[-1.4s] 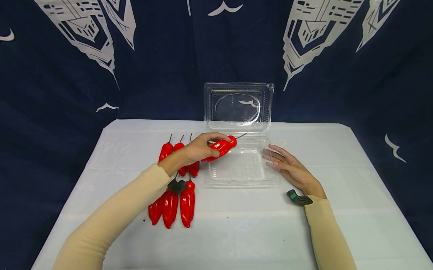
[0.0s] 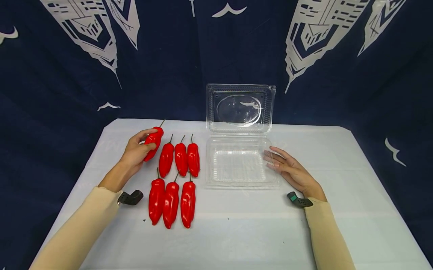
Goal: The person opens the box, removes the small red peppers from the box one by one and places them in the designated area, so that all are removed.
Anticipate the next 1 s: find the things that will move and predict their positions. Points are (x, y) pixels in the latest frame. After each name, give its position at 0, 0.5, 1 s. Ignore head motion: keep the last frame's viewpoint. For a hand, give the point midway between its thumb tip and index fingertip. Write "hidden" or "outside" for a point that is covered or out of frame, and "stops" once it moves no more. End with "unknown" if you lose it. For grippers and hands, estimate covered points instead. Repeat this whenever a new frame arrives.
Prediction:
red pepper: (153, 143) (146, 153) (150, 157)
left hand: (161, 138) (153, 148) (156, 152)

